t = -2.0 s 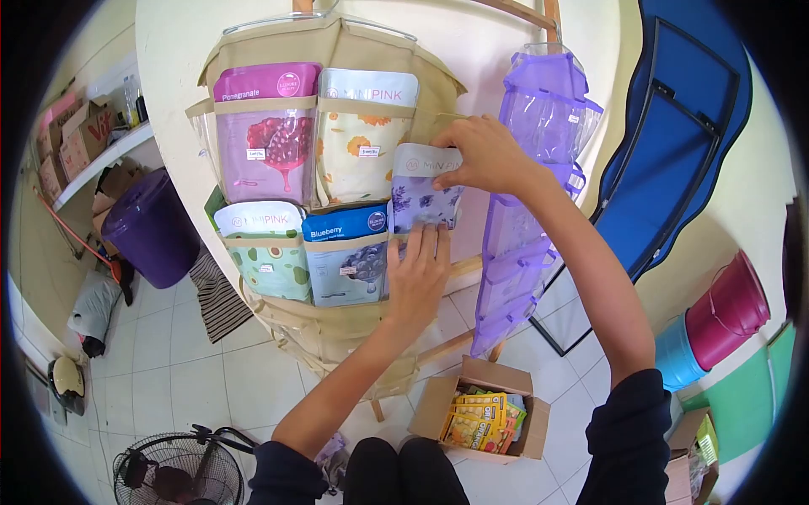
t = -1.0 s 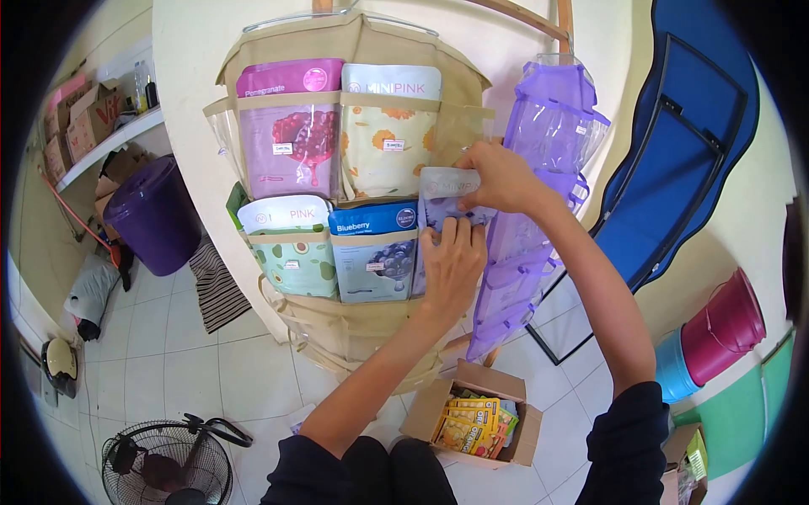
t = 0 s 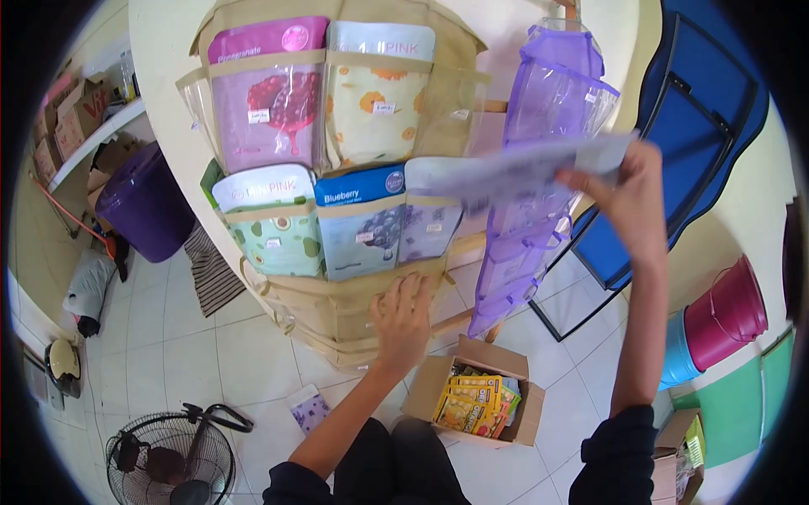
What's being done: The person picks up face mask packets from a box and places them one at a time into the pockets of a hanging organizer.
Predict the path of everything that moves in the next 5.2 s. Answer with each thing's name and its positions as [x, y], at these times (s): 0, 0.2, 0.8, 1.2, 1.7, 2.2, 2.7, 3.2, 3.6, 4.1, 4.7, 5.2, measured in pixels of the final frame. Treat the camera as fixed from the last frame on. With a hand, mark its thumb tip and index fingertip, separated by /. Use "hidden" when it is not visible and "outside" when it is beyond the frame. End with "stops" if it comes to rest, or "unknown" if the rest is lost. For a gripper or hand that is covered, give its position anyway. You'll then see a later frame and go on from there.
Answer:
lavender face mask packet: [531, 170] [455, 258] [361, 279] [354, 314] [347, 315] [347, 315] [347, 315] hidden hidden hidden hidden hidden
lavender face mask packet: [430, 217] [430, 217] [430, 217] [430, 217] [420, 216] [416, 202] [361, 275] [356, 281] [355, 302] [358, 307] [360, 316] [360, 316]
lavender face mask packet: hidden hidden hidden hidden hidden hidden [423, 212] [423, 212] [423, 212] [423, 212] [430, 206] [398, 243]
left hand: [424, 304]/[429, 278] [401, 320]/[401, 296] [337, 324]/[340, 310] [340, 323]/[346, 314] [344, 324]/[346, 314] [352, 327]/[353, 314] [348, 325]/[349, 313] [336, 318]/[335, 309] [332, 321]/[336, 314] [335, 320]/[337, 313] [349, 326]/[350, 314] [354, 332]/[355, 320]
right hand: [552, 178]/[554, 156] [487, 251]/[488, 240] [391, 264]/[383, 243] [371, 301]/[362, 286] [449, 176]/[448, 156] [501, 155]/[510, 136] [409, 242]/[404, 234] [402, 245]/[386, 239] [373, 275]/[361, 272] [377, 283]/[374, 271] [443, 173]/[445, 156] [449, 188]/[454, 174]

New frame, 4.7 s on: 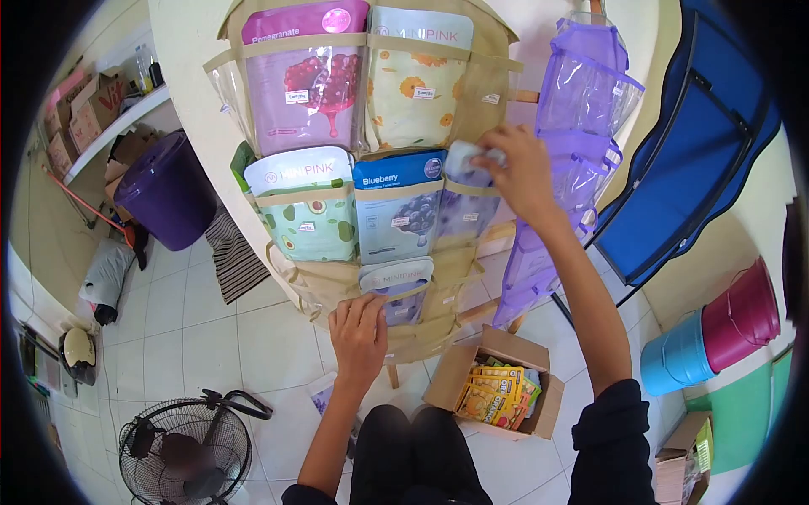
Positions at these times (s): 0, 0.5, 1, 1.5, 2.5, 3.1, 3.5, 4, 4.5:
lavender face mask packet: [468, 192] [443, 226] [400, 263] [394, 272] [404, 303] [404, 303] [404, 303] [404, 303] hidden
lavender face mask packet: [322, 395] [322, 395] [322, 395] [322, 395] [322, 395] [367, 379] [429, 290] [404, 266] [384, 289]
left hand: [381, 312]/[382, 300] [386, 318]/[388, 305] [375, 310]/[378, 296] [367, 310]/[375, 299] [342, 410]/[312, 415] [335, 399]/[332, 386] [381, 323]/[373, 298] [367, 306]/[367, 296] [356, 307]/[357, 302]
right hand: [478, 160]/[480, 143] [494, 173]/[497, 160] [424, 232]/[424, 218] [405, 243]/[396, 234] [472, 367]/[475, 354] [410, 389]/[409, 359] [460, 285]/[458, 271] [432, 253]/[433, 233] [403, 271]/[395, 260]

